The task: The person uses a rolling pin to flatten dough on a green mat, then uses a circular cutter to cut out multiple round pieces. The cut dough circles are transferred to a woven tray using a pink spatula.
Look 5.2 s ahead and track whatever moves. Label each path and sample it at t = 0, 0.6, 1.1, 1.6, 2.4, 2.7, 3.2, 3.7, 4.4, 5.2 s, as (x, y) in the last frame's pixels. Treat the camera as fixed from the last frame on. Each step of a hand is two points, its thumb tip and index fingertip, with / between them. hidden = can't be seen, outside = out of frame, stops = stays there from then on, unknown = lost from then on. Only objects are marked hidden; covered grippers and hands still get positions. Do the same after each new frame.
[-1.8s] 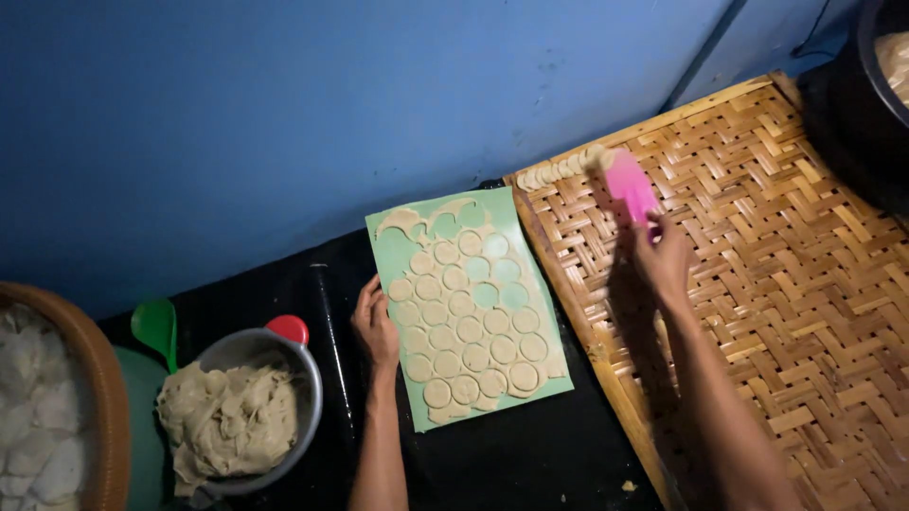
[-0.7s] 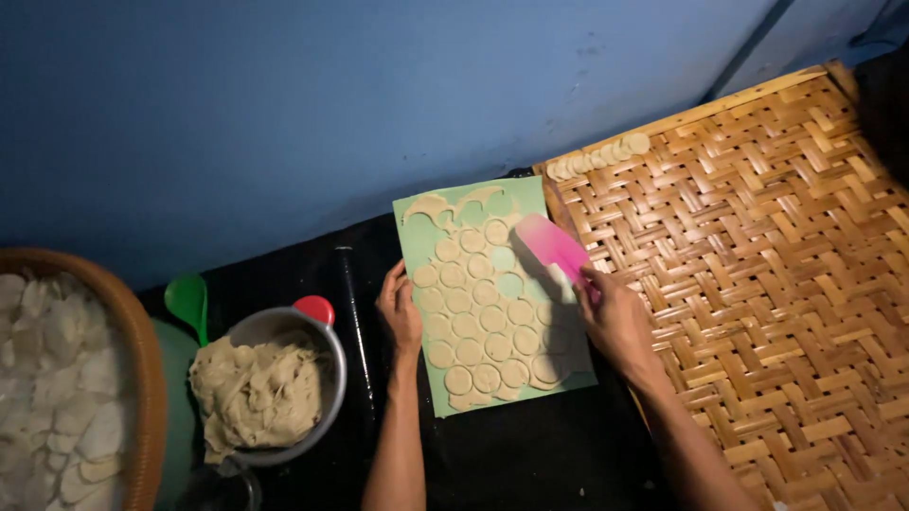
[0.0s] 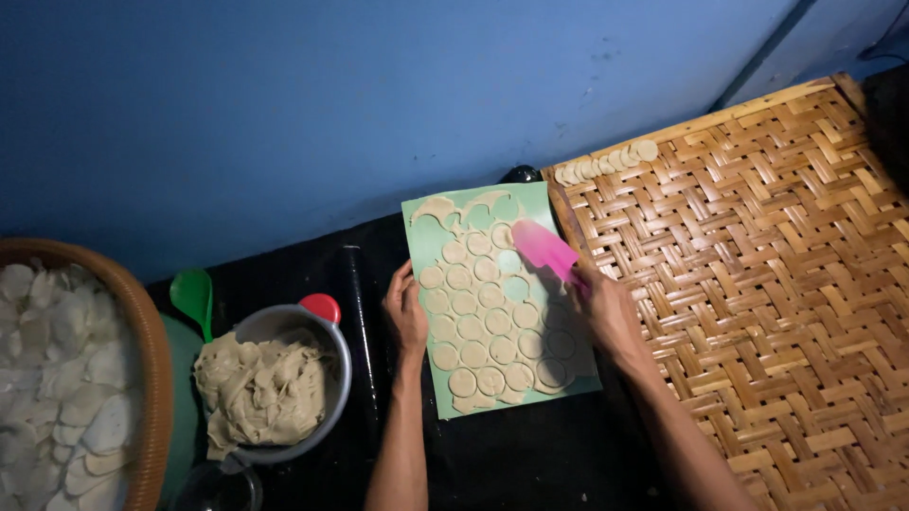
pink spatula: (548, 251) (576, 229) (697, 166) (706, 158) (598, 300) (603, 304) (579, 303) (568, 303) (707, 162) (658, 226)
green mat with cut dough sheet: (498, 299) (497, 297) (502, 298) (501, 297) (499, 290) (471, 278) stops
round dough piece: (504, 236) (539, 202) (666, 139) (657, 144) stops
round dough piece: (557, 313) (557, 313) (557, 313) (557, 313) (557, 313) (557, 313) (557, 313) (526, 287) (676, 136) (665, 139)
left hand: (413, 281)/(414, 260) (414, 281)/(413, 260) (417, 279)/(417, 258) (415, 278)/(415, 259) (414, 282)/(412, 263) (390, 279)/(389, 263) (390, 281)/(389, 263) (391, 282)/(390, 264) (397, 280)/(395, 262) (397, 285)/(393, 257)
right hand: (573, 284)/(574, 276) (590, 273)/(589, 264) (699, 197)/(709, 192) (709, 205)/(722, 184) (627, 350)/(633, 332) (633, 353)/(639, 331) (613, 341)/(612, 320) (601, 342)/(605, 325) (712, 197)/(723, 190) (672, 271)/(679, 272)

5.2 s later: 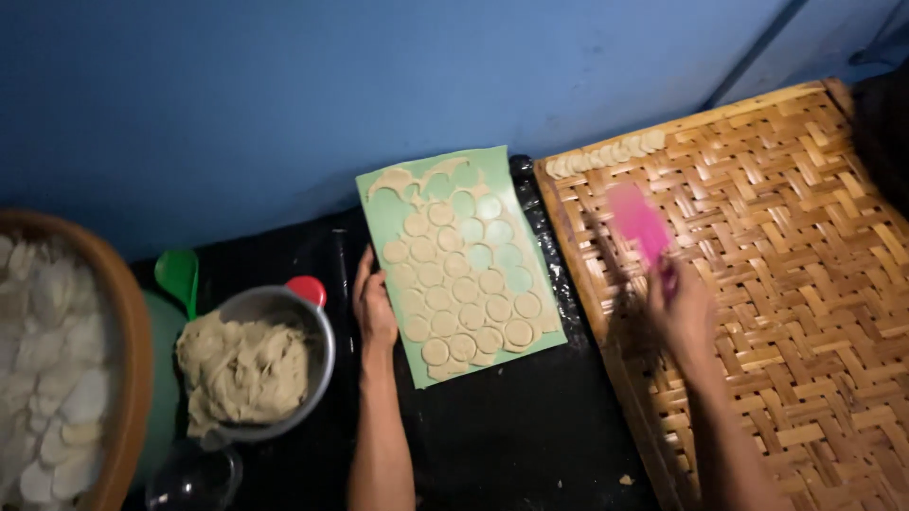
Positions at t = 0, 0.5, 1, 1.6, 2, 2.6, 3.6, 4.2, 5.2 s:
pink spatula: (642, 224) (586, 292) (573, 309) (565, 309) (681, 211) (702, 160) (597, 287) (573, 307) (562, 308)
green mat with cut dough sheet: (462, 267) (452, 256) (457, 254) (456, 253) (466, 253) (469, 249) (478, 246) (465, 224) (464, 227)
round dough piece: (527, 305) (527, 305) (527, 305) (518, 296) (657, 179) (679, 133) (666, 133) stops
round dough piece: (518, 332) (518, 332) (518, 332) (518, 332) (518, 332) (518, 332) (518, 332) (518, 332) (518, 297)
left hand: (381, 273)/(378, 244) (377, 277)/(376, 252) (381, 265)/(380, 243) (382, 266)/(382, 241) (390, 261)/(394, 242) (395, 259)/(400, 248) (406, 272)/(412, 255) (399, 260)/(401, 244) (399, 261)/(402, 246)
right hand: (653, 269)/(660, 271) (609, 345)/(616, 323) (602, 356)/(606, 333) (596, 350)/(598, 331) (685, 256)/(694, 246) (702, 193)/(714, 183) (615, 339)/(622, 316) (602, 352)/(603, 328) (594, 345)/(597, 327)

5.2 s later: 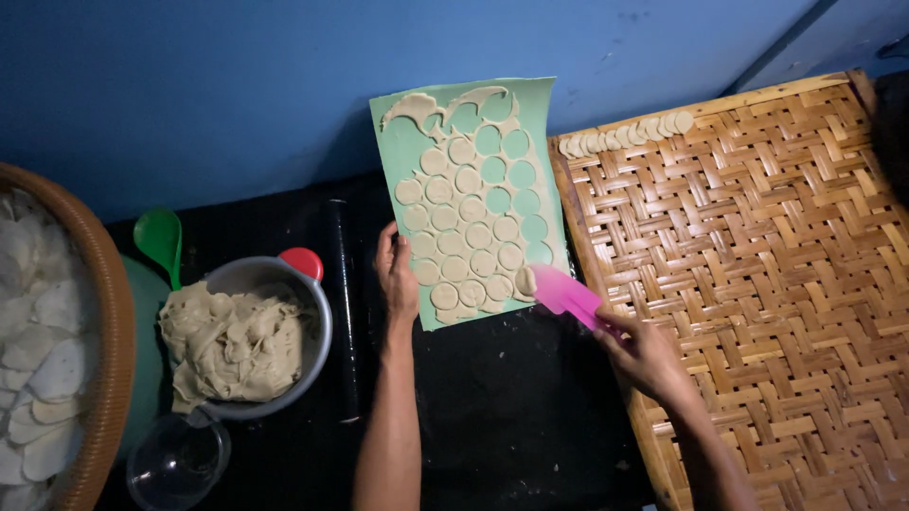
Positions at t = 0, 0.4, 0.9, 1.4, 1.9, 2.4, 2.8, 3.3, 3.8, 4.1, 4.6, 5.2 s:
pink spatula: (568, 294) (573, 290) (668, 223) (736, 135) (753, 136) (558, 295) (573, 293) (553, 296) (541, 303) (550, 303) (596, 262) (606, 172)
round dough piece: (527, 281) (538, 269) (640, 190) (713, 105) (699, 117) stops
round dough piece: (498, 288) (498, 288) (498, 288) (498, 288) (498, 288) (498, 288) (498, 288) (498, 288) (499, 288) (507, 285) (561, 235) (574, 150)
right hand: (598, 333)/(601, 315) (604, 338)/(597, 320) (679, 272)/(684, 257) (734, 173)/(744, 163) (749, 184)/(766, 166) (593, 343)/(592, 318) (597, 337)/(604, 316) (582, 336)/(585, 318) (575, 345)/(575, 325) (582, 347)/(574, 333) (622, 310)/(621, 300) (618, 207)/(627, 199)

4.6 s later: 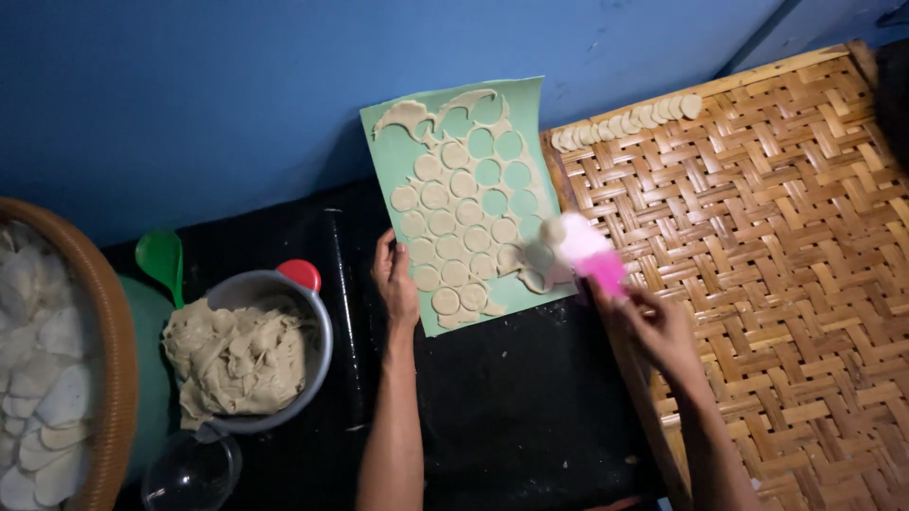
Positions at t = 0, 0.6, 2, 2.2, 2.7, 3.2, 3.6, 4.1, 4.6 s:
pink spatula: (592, 255) (595, 164) (553, 280) (539, 283) (554, 304) (552, 288) (566, 295) (568, 272) (564, 283)
round dough piece: (554, 231) (558, 146) stops
right hand: (621, 303)/(620, 293) (609, 199)/(618, 191) (608, 327)/(588, 298) (586, 315)/(578, 298) (607, 339)/(587, 311) (611, 322)/(590, 302) (613, 322)/(599, 303) (609, 322)/(602, 299) (593, 328)/(595, 304)

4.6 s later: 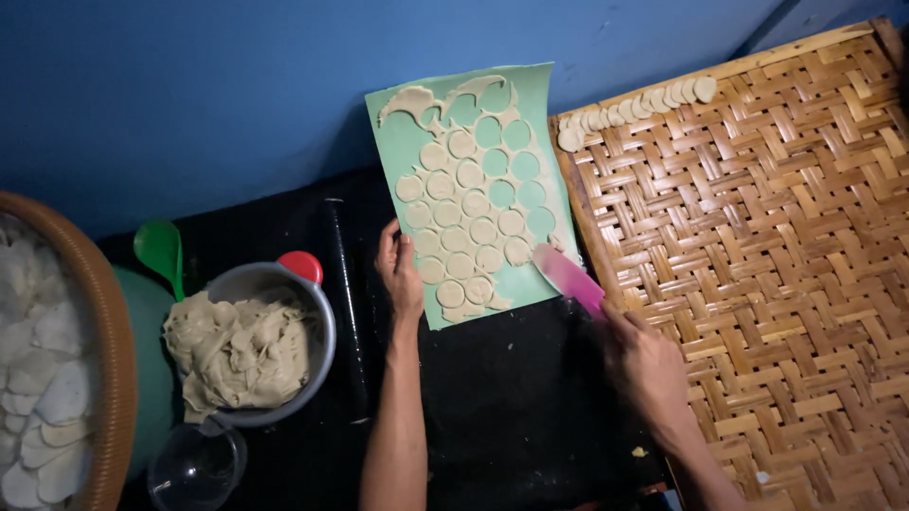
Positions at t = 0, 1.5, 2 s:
pink spatula: (572, 280) (602, 220) (622, 156)
round dough piece: (517, 251) (570, 187) (592, 129)
right hand: (602, 327)/(604, 301) (618, 272)/(617, 264) (631, 195)/(642, 191)

